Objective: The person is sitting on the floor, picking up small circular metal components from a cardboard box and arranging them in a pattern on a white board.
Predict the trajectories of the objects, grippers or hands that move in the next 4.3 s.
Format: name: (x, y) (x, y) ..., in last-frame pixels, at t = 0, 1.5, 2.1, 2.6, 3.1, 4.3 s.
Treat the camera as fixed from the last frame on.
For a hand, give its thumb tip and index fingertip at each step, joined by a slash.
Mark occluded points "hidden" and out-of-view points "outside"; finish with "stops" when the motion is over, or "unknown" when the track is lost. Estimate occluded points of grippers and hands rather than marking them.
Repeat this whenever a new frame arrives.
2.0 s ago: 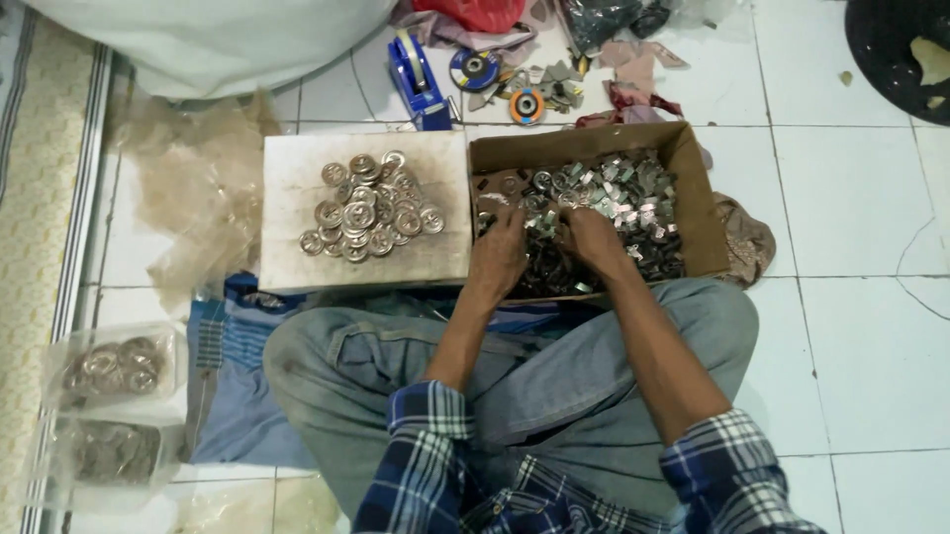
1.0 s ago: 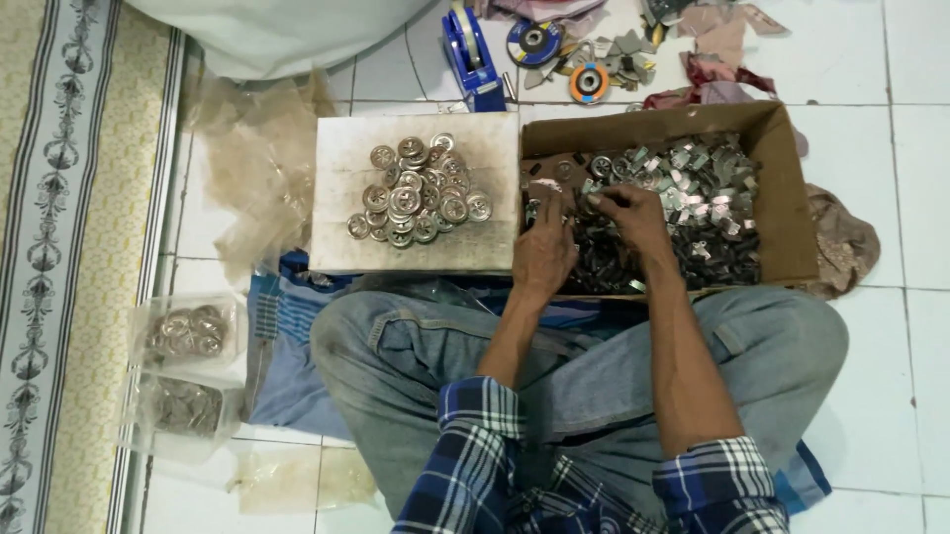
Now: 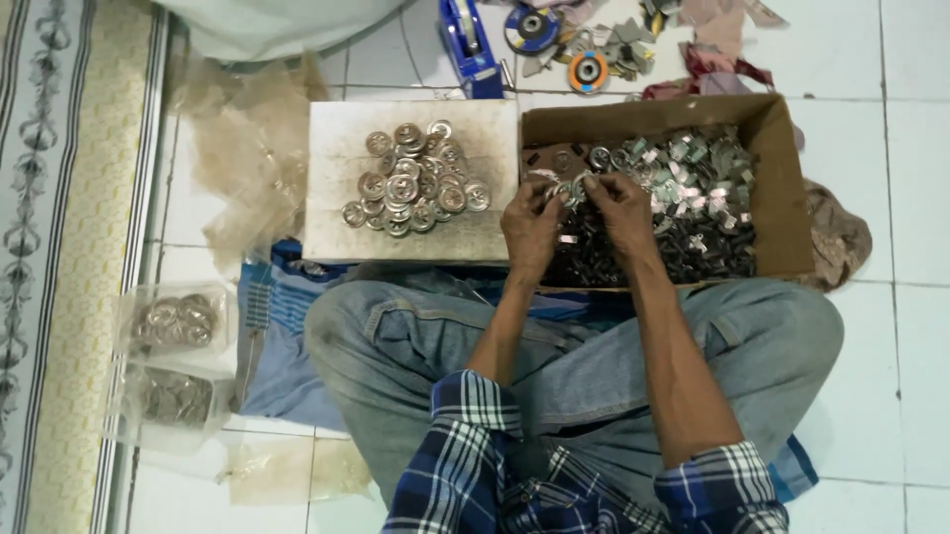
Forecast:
left hand: (567, 196)/(554, 185) (388, 183)/(343, 168) (550, 246)/(562, 199) (553, 228)/(553, 211) (564, 224)/(559, 199) (556, 240)/(554, 217)
right hand: (587, 179)/(591, 184) (406, 199)/(428, 152) (626, 190)/(641, 176) (605, 187)/(619, 176) (589, 193)/(592, 184) (578, 228)/(585, 228)

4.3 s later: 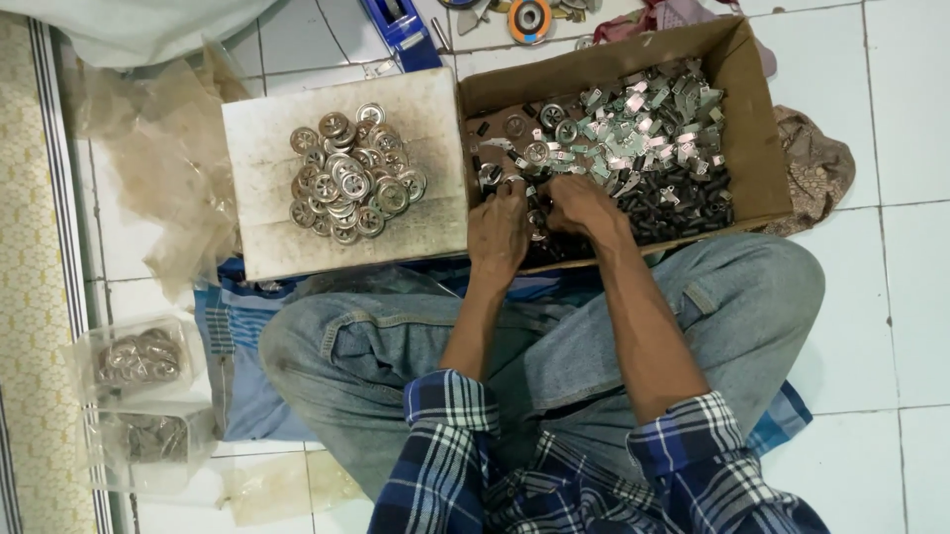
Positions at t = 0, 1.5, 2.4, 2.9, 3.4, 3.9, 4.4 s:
round metal disc: hidden (578, 145) (587, 125) (534, 121) hidden hidden hidden
round metal disc: hidden (493, 180) (487, 178) (387, 185) hidden hidden hidden
left hand: (524, 216)/(519, 191) (525, 219)/(528, 198) (498, 194)/(493, 179) (395, 203)/(388, 187) (323, 180)/(307, 159) (369, 195)/(350, 170) (521, 218)/(518, 187)
right hand: (547, 197)/(557, 195) (572, 148)/(580, 126) (586, 126)/(602, 133) (514, 128)/(535, 116) (350, 187)/(330, 154) (439, 154)/(430, 133) (571, 148)/(569, 120)

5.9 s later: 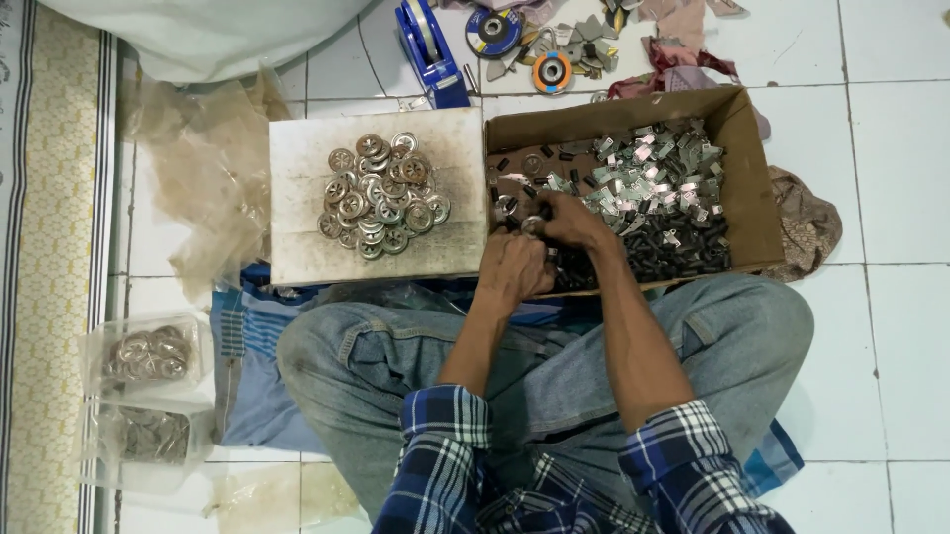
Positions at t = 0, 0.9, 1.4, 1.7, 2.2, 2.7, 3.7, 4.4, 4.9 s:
round metal disc: (534, 224) (555, 184) (549, 188) (556, 185) (370, 162) hidden hidden hidden hidden
left hand: (533, 253)/(529, 263) (538, 213)/(529, 200) (543, 215)/(533, 198) (506, 227)/(505, 202) (339, 180)/(323, 160) (348, 191)/(338, 176) (540, 257)/(534, 248) stops
right hand: (532, 224)/(531, 210) (562, 172)/(563, 170) (551, 196)/(553, 192) (560, 183)/(561, 181) (380, 166)/(383, 149) (554, 183)/(555, 176) (505, 217)/(502, 187) (546, 154)/(551, 167) (541, 174)/(549, 176)

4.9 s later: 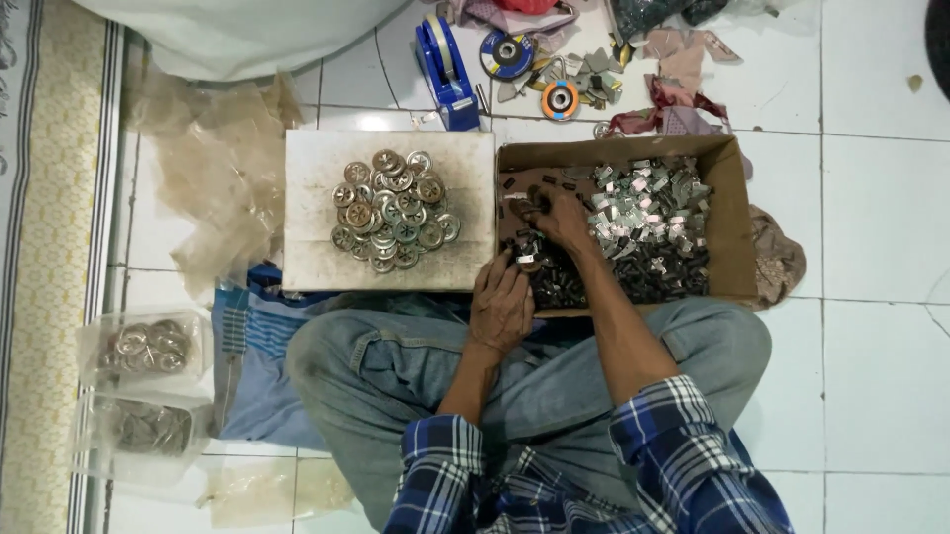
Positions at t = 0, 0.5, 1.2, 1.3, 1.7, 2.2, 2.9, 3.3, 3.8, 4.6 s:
round metal disc: hidden hidden hidden hidden hidden hidden (571, 218) (503, 268) hidden hidden
left hand: (533, 283)/(529, 274) (542, 285)/(529, 258) (534, 283)/(535, 280) (538, 292)/(539, 284) (545, 293)/(538, 303) (547, 294)/(536, 301) (539, 290)/(528, 301) (464, 293)/(460, 301) (385, 252)/(333, 249) (397, 243)/(338, 238)
right hand: (533, 202)/(540, 203) (551, 263)/(554, 257) (545, 266)/(551, 243) (535, 268)/(537, 253) (573, 235)/(570, 227) (544, 228)/(537, 211) (582, 223)/(586, 213) (515, 266)/(525, 254) (408, 243)/(416, 208) (405, 239)/(410, 203)

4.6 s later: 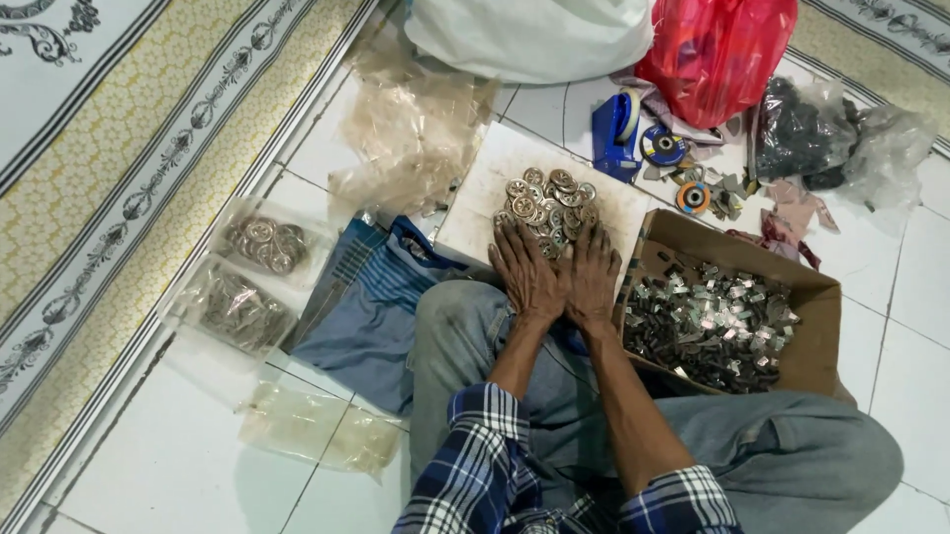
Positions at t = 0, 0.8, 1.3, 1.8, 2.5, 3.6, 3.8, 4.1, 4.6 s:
small clear plastic bag: hidden hidden hidden hidden (383, 177) (507, 303) (526, 305) (559, 314) (570, 325)
left hand: (571, 245)/(521, 219) (574, 245)/(520, 213) (577, 243)/(522, 213) (545, 252)/(521, 221) (397, 201)/(395, 171) (460, 265)/(458, 258) (471, 262)/(476, 258) (495, 276)/(493, 275) (508, 301)/(497, 301)
right hand: (563, 249)/(586, 221) (570, 245)/(591, 216) (573, 244)/(592, 217) (556, 248)/(593, 210) (405, 204)/(406, 164) (573, 294)/(574, 294) (594, 316)/(593, 300) (628, 315)/(629, 304) (640, 310)/(648, 306)

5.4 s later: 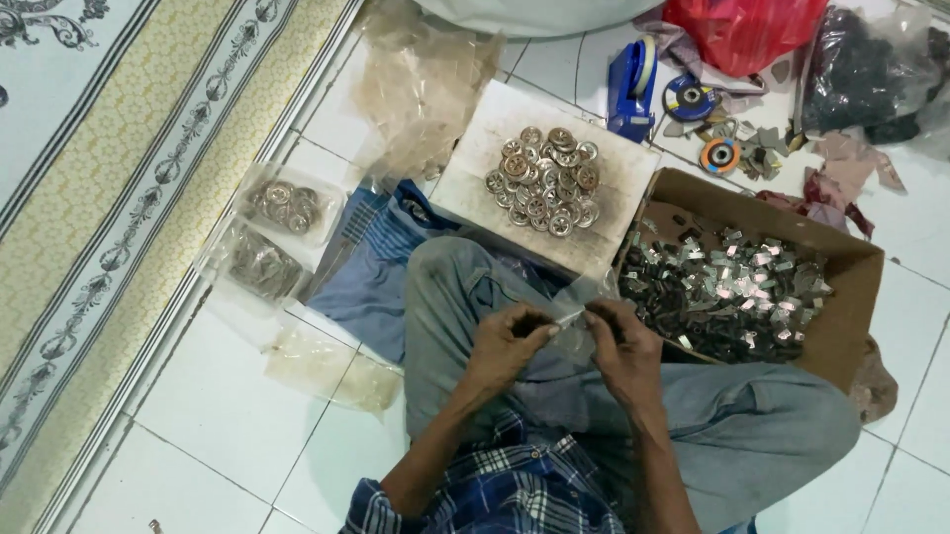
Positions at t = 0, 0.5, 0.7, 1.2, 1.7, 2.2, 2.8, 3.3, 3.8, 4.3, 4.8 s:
small clear plastic bag: (574, 317) (520, 270) (498, 235) (489, 239) (524, 222) (567, 210) (557, 205) (541, 225) (537, 222) (540, 221) (547, 226)
round metal disc: hidden hidden hidden (570, 229) (570, 231) (610, 199) hidden hidden hidden hidden hidden
round metal disc: hidden hidden hidden hidden hidden hidden hidden (592, 228) (607, 220) (632, 207) (559, 217)
left hand: (558, 329)/(549, 325) (505, 279)/(504, 266) (491, 265)/(485, 258) (479, 234)/(475, 226) (516, 187)/(511, 181) (552, 181)/(552, 182) (537, 175)/(542, 171) (521, 193)/(525, 194) (517, 192)/(521, 192) (526, 192)/(528, 188) (541, 189)/(542, 187)
right hand: (587, 314)/(588, 308) (538, 295)/(523, 282) (519, 293)/(513, 250) (565, 237)/(585, 210) (567, 241)/(577, 222) (613, 210)/(623, 201) (602, 205)/(599, 192) (575, 237)/(599, 219) (602, 231)/(612, 218) (637, 213)/(647, 201) (570, 219)/(572, 198)

